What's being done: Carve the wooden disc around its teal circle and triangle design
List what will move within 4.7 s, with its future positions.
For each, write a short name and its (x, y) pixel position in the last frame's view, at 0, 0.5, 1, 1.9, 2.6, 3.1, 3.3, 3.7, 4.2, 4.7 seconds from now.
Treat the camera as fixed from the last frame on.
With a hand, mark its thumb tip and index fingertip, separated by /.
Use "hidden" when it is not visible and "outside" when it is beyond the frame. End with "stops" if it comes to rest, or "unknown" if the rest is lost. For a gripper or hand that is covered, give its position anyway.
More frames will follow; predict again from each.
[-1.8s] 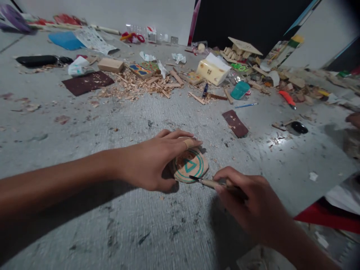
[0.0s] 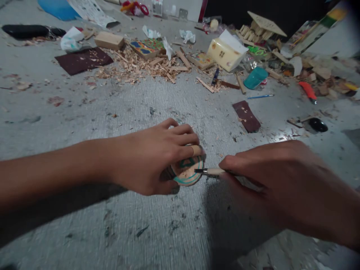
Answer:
wooden-handled carving chisel: (217, 172) (216, 170) (206, 171) (214, 179) (225, 174) (216, 173) (207, 173) (208, 174) (211, 179) (219, 176)
left hand: (179, 185)/(203, 161) (179, 186)/(191, 157) (178, 187)/(186, 160) (183, 183)/(191, 157) (179, 186)/(190, 158) (178, 187)/(189, 158) (180, 187)/(187, 160) (183, 185)/(191, 160) (182, 182)/(191, 161) (179, 187)/(189, 158)
right hand: (223, 173)/(238, 187) (223, 171)/(239, 186) (212, 172)/(235, 180) (219, 182)/(217, 186) (225, 174)/(229, 183) (219, 172)/(244, 185) (211, 170)/(241, 184) (217, 180)/(224, 194) (219, 184)/(219, 194) (222, 179)/(224, 187)

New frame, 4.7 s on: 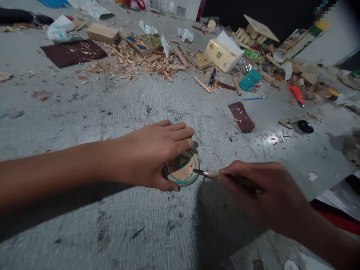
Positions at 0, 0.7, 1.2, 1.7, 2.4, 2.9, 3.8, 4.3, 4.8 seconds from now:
wooden-handled carving chisel: (215, 175) (203, 174) (206, 181) (216, 174) (208, 175) (212, 176) (206, 176) (212, 173) (206, 175)
right hand: (219, 178)/(220, 186) (213, 177)/(223, 184) (212, 189)/(210, 187) (218, 175)/(229, 184) (214, 178)/(221, 187) (215, 179)/(215, 183) (214, 181)/(212, 183) (217, 174)/(220, 180) (212, 178)/(215, 183)

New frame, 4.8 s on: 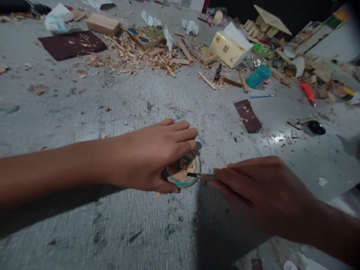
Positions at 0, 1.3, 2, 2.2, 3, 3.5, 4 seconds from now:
wooden-handled carving chisel: (209, 177) (206, 178) (210, 175) (211, 174) (203, 179) (217, 175) (193, 181)
left hand: (177, 188)/(187, 160) (179, 185)/(187, 160) (172, 186)/(186, 158) (174, 189)/(186, 157) (176, 185)/(186, 158) (176, 194)/(188, 155) (169, 188)/(185, 152)

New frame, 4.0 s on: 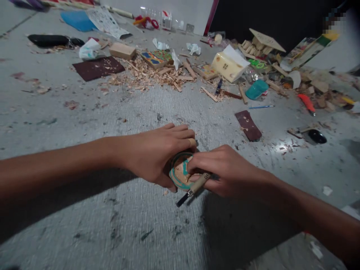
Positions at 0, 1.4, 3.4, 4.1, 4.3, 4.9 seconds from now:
wooden disc with teal circle and triangle: (184, 170) (181, 136) (196, 170) stops
wooden-handled carving chisel: (198, 185) (248, 156) (214, 163) (221, 168) (218, 168) (216, 167)
left hand: (177, 191)/(191, 159) (175, 143)/(192, 127) (192, 186)/(205, 164) (188, 188)/(211, 160) (189, 188)/(210, 160) (191, 188)/(206, 163)
right hand: (195, 176)/(192, 177) (241, 154)/(233, 155) (210, 155)/(229, 159) (229, 168)/(225, 167) (228, 161)/(239, 173) (221, 165)/(228, 175)

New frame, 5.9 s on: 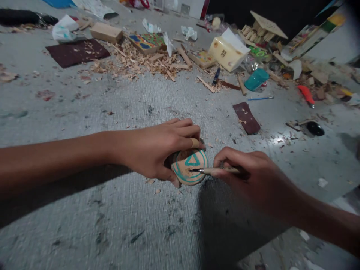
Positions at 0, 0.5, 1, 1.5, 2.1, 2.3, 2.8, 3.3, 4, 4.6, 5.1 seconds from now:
wooden disc with teal circle and triangle: (190, 166) (190, 166) (190, 165) (190, 165) (191, 163) (191, 162) (192, 161) (194, 171) (194, 171) (195, 171) (201, 178)
wooden-handled carving chisel: (214, 171) (215, 175) (210, 171) (213, 167) (234, 146) (230, 138) (225, 152) (214, 170) (208, 182) (234, 157) (232, 168)
right hand: (211, 170)/(218, 175) (220, 175)/(221, 178) (216, 169)/(222, 175) (214, 171)/(214, 175) (237, 146)/(236, 147) (234, 137)/(234, 137) (231, 153)/(226, 151) (224, 166)/(238, 176) (244, 195)/(244, 206) (251, 162)/(234, 158) (245, 168)/(239, 168)

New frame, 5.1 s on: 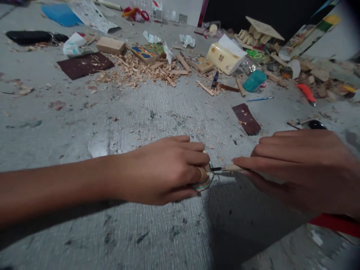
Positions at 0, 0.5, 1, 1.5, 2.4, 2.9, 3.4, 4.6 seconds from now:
wooden disc with teal circle and triangle: (202, 178) (203, 173) (197, 170) (198, 172) (196, 173) stops
wooden-handled carving chisel: (232, 168) (242, 169) (241, 170) (218, 173) (207, 167) (220, 176) hidden (212, 175)
left hand: (203, 194)/(201, 188) (198, 177)/(200, 183) (186, 151)/(185, 153) (193, 195)/(207, 160) (199, 197)/(197, 169) (197, 198)/(210, 162) (195, 198)/(210, 160) (196, 196)/(208, 162)
right hand: (244, 167)/(239, 168) (256, 170)/(250, 173) (252, 170)/(246, 171) (232, 169)/(237, 175) (214, 165)/(229, 179) (222, 178)/(218, 178) unknown

